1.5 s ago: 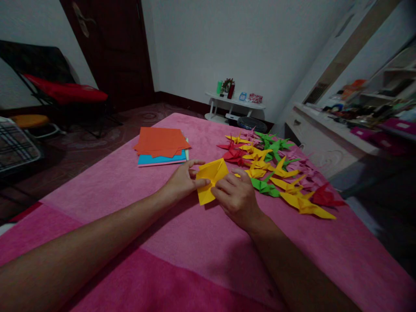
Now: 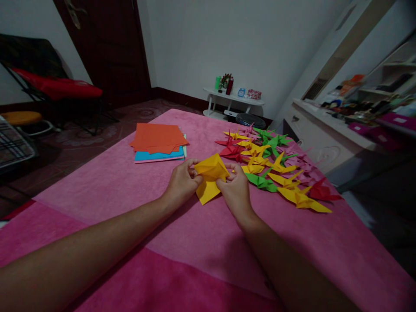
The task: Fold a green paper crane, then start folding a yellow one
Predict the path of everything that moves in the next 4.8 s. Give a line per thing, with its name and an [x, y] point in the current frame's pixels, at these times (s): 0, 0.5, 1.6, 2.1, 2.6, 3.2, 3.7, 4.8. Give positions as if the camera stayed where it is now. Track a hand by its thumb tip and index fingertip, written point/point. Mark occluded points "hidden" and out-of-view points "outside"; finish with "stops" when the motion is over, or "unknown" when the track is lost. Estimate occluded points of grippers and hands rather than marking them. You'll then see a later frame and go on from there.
yellow origami paper: [211, 178] [210, 178] [212, 177] [214, 186] [218, 195] [207, 185] [204, 193] [211, 190]
left hand: [200, 178]/[204, 166] [202, 179]/[206, 165] [203, 179]/[207, 176] [207, 180]/[204, 183] [211, 191]/[211, 185] [200, 181]/[206, 173] [200, 193]/[204, 196] [210, 203]/[209, 206]
right hand: [218, 180]/[222, 167] [217, 180]/[222, 166] [217, 178]/[223, 166] [218, 185]/[221, 172] [224, 196]/[221, 184] [219, 172]/[219, 164] [214, 192]/[210, 198] [217, 197]/[214, 196]

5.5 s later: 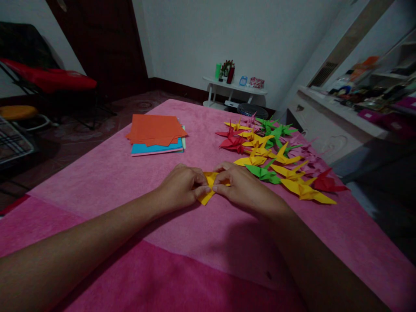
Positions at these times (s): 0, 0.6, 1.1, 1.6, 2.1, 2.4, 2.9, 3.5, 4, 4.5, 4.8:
right hand: [215, 186]/[216, 192] [215, 186]/[214, 189] [226, 188]/[218, 183] [226, 186]/[221, 184] [232, 184]/[223, 181] [231, 181]/[225, 180] [233, 181]/[230, 185] [233, 181]/[231, 185] [219, 190]/[216, 189] [228, 186]/[226, 186] [230, 182]/[230, 186]

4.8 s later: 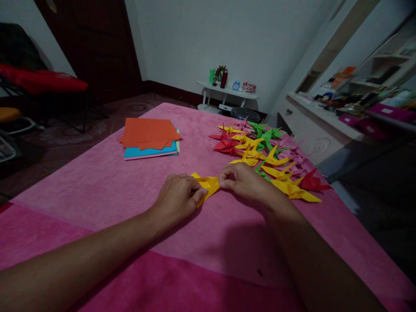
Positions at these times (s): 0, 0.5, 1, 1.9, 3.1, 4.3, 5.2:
yellow origami paper: [208, 185] [209, 186] [209, 187] [209, 187] [193, 189] [193, 190] [199, 187]
left hand: [204, 191]/[198, 201] [204, 193]/[199, 198] [205, 195]/[208, 188] [207, 196]/[207, 187] [184, 191]/[186, 193] [184, 192]/[179, 194] [190, 196]/[185, 180]
right hand: [223, 184]/[223, 188] [224, 184]/[223, 188] [222, 185]/[222, 187] [220, 180]/[214, 179] [201, 192]/[201, 197] [202, 192]/[204, 200] [210, 191]/[212, 165]

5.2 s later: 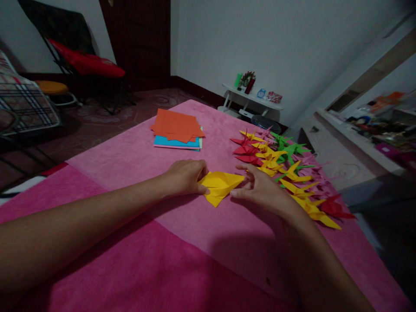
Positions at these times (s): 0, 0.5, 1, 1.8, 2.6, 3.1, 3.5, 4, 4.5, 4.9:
yellow origami paper: [218, 185] [216, 186] [214, 187] [227, 162] [240, 174] [238, 174] [239, 176] [236, 180] [233, 181] [233, 183]
left hand: [208, 192]/[205, 176] [209, 192]/[206, 177] [207, 192]/[205, 177] [231, 168]/[228, 163] [241, 176]/[236, 176] [236, 180]/[231, 180] [234, 178]/[231, 180] [234, 175]/[226, 179] [234, 172]/[225, 174] [234, 170]/[225, 170]
right hand: [230, 191]/[234, 168] [221, 197]/[220, 188] [219, 194]/[219, 193] [230, 170]/[227, 174] [238, 182]/[238, 169] [238, 180]/[238, 176] [234, 180]/[237, 176] [230, 185]/[232, 179] [228, 189]/[230, 183] [227, 190]/[228, 182]

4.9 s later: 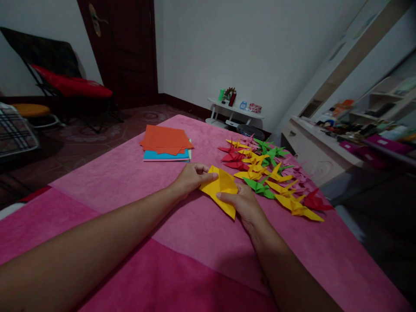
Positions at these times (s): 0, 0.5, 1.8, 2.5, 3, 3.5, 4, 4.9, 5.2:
yellow origami paper: [221, 188] [217, 191] [210, 165] [211, 167] [212, 166] [216, 171] [215, 169] [208, 202] [204, 209]
left hand: [221, 176]/[214, 177] [214, 172]/[206, 179] [217, 171]/[211, 168] [215, 175]/[214, 168] [218, 176]/[214, 169] [222, 182]/[218, 174] [217, 176]/[217, 174] [207, 199]/[201, 194] [206, 206]/[206, 198]

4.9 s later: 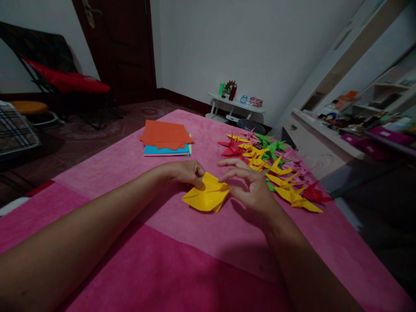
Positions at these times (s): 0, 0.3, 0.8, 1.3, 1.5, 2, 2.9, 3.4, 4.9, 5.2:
yellow origami paper: [208, 194] [205, 201] [203, 205] [208, 201] [208, 200] [209, 201] stops
left hand: [207, 192]/[201, 187] [206, 199]/[206, 191] [204, 196]/[206, 198] [205, 211]/[204, 213] [204, 206]/[199, 212] [200, 203]/[198, 210] [198, 207]/[193, 211] [199, 207]/[195, 211] stops
right hand: [230, 187]/[220, 184] [217, 210]/[205, 200] [210, 208]/[206, 208] [212, 208]/[210, 209] [211, 203]/[214, 210] [210, 200]/[214, 207] [214, 202]/[216, 205] [214, 203]/[216, 206] [211, 206]/[215, 208] [211, 206]/[214, 208]

